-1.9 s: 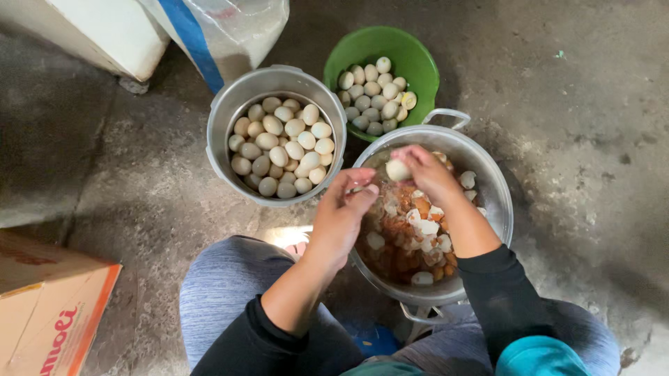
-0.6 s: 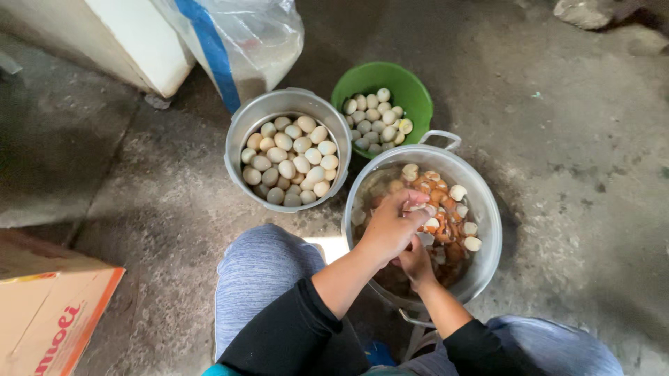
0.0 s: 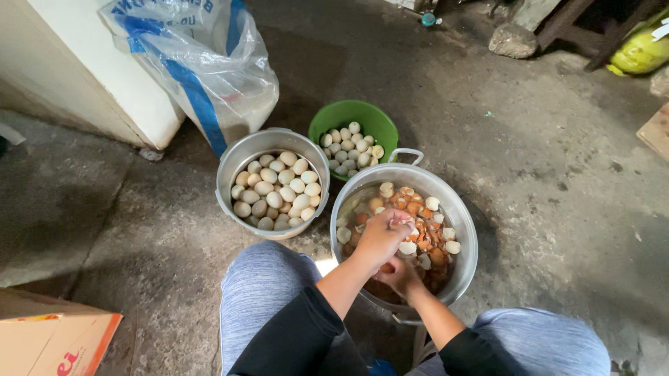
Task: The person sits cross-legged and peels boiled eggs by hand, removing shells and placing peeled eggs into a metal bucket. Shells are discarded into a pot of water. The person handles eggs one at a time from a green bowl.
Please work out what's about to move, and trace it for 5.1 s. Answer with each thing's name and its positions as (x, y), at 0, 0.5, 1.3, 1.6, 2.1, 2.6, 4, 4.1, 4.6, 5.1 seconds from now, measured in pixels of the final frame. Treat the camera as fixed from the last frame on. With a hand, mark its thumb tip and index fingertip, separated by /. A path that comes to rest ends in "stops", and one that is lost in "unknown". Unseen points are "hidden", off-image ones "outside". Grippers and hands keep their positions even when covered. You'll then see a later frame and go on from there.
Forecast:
boiled egg: (388, 268) (391, 261) (432, 215) (435, 216) (432, 213) (427, 212) (435, 215) (437, 216) (435, 218) (433, 220)
left hand: (409, 227)/(407, 219) (414, 228)/(411, 222) (441, 230)/(439, 195) (435, 228)/(442, 197) (444, 226)/(439, 193) (442, 225)/(436, 192) (441, 229)/(439, 201) (440, 226)/(441, 204) (438, 221)/(440, 204) (442, 234)/(442, 209)
right hand: (373, 276)/(379, 269) (376, 268)/(382, 266) (440, 226)/(441, 211) (439, 223)/(439, 208) (445, 221)/(441, 205) (440, 222)/(435, 208) (445, 227)/(444, 205) (450, 228)/(447, 205) (463, 223)/(453, 210) (448, 229)/(444, 207)

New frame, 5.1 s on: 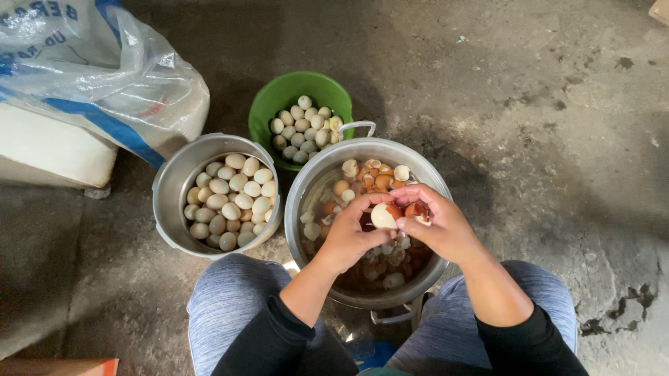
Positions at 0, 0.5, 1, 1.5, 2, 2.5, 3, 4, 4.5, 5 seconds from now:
boiled egg: (385, 216) (382, 216) (367, 206) hidden hidden hidden hidden hidden hidden hidden
boiled egg: hidden hidden hidden hidden hidden hidden (354, 246) (364, 258) (365, 250) (381, 234)
left hand: (394, 234)/(392, 201) (392, 232)/(383, 203) (358, 201)/(366, 196) (345, 251)/(344, 243) (338, 206)/(345, 207) (274, 195)/(295, 179) (312, 184)/(319, 183) (332, 218)/(336, 220) (347, 219)/(347, 207) (381, 237)/(390, 210)
right hand: (405, 221)/(397, 194) (401, 222)/(395, 201) (416, 205)/(408, 188) (434, 200)/(430, 194) (362, 194)/(353, 185) (353, 199)/(354, 194) (345, 256)/(349, 244) (356, 267)/(369, 255) (366, 256)/(372, 238) (389, 252)/(395, 223)

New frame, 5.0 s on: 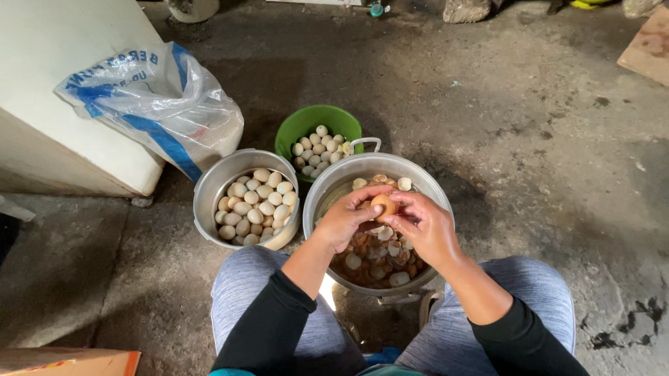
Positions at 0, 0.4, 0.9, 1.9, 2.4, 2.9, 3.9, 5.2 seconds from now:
boiled egg: (383, 206) (383, 197) stops
left hand: (382, 206)/(390, 189) (383, 201)/(387, 185) (374, 191)/(376, 180) (372, 192)/(373, 182) (382, 201)/(377, 188) (380, 195)/(379, 184) (374, 191)/(378, 183) (377, 199)/(376, 180)
right hand: (389, 219)/(393, 196) (390, 209)/(396, 198) (382, 204)/(387, 187) (387, 203)/(393, 188) (390, 207)/(389, 192) (394, 206)/(389, 186) stops

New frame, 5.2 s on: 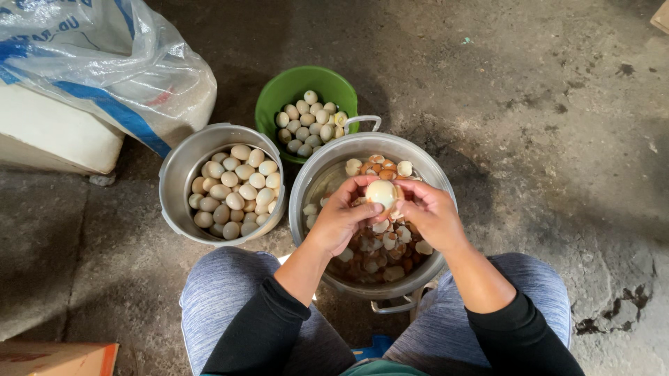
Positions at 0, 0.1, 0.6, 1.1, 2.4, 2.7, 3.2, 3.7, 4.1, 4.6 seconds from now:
boiled egg: (380, 195) (383, 196) (379, 200) (372, 195) (341, 211) (256, 184) hidden hidden hidden hidden
left hand: (379, 206)/(378, 180) (377, 204)/(378, 179) (388, 219)/(384, 187) (377, 204)/(376, 179) (317, 184)/(346, 191) (235, 192)/(261, 189) (331, 203)/(343, 200) (330, 202)/(339, 197) (336, 200)/(346, 193) (338, 204)/(346, 196)
right hand: (399, 204)/(393, 185) (404, 200)/(397, 185) (391, 210)/(387, 187) (406, 205)/(407, 181) (399, 177)/(370, 190) (368, 215)/(357, 211) (334, 227)/(328, 222) (345, 250)/(338, 241) (370, 221)/(363, 211) (345, 273)/(348, 258)

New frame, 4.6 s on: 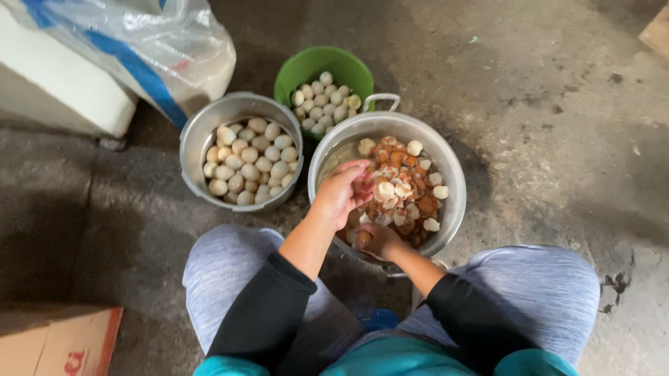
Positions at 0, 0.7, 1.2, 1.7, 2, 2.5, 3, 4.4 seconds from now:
boiled egg: (364, 239) (364, 238) (370, 220) (394, 180) (397, 181) (397, 177) (394, 175) (395, 171)
left hand: (359, 168)/(366, 163) (360, 164)/(365, 161) (364, 172)/(365, 164) (391, 186)/(397, 166) (395, 190)/(401, 169) (396, 180)/(397, 162) (402, 184)/(397, 163) (402, 182)/(399, 160)
right hand: (353, 243)/(355, 230) (356, 251)/(366, 242) (360, 227)/(364, 221) (399, 193)/(403, 169) (402, 196)/(411, 179) (412, 180)/(420, 171) (411, 184)/(407, 166) (410, 178)/(411, 154)

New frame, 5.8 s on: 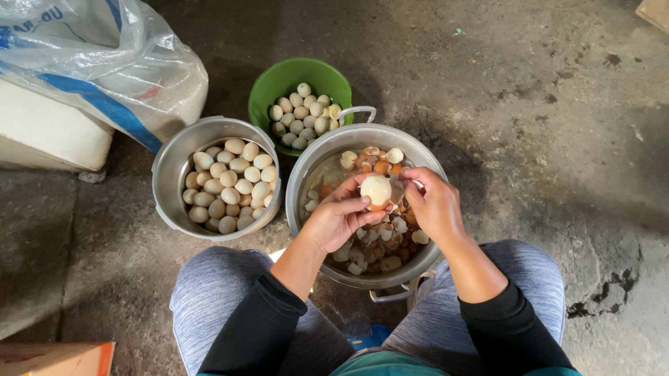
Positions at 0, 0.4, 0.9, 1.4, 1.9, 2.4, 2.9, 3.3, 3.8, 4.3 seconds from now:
boiled egg: (375, 191) (371, 191) (363, 196) (363, 195) (348, 189) (239, 183) hidden hidden hidden hidden
left hand: (366, 199)/(377, 177) (362, 192)/(371, 175) (363, 191)/(367, 177) (352, 179)/(370, 192) (329, 172)/(360, 189) (239, 182)/(277, 173) (218, 182)/(256, 173) (285, 175)/(311, 179) (309, 178)/(328, 183) (330, 190)/(346, 196)
right hand: (408, 181)/(407, 171) (392, 194)/(392, 177) (391, 197)/(390, 180) (386, 200)/(388, 186) (399, 186)/(394, 183) (389, 190)/(403, 181) (356, 217)/(371, 201) (351, 206)/(349, 187) (331, 224)/(337, 220) (341, 248)/(340, 239)

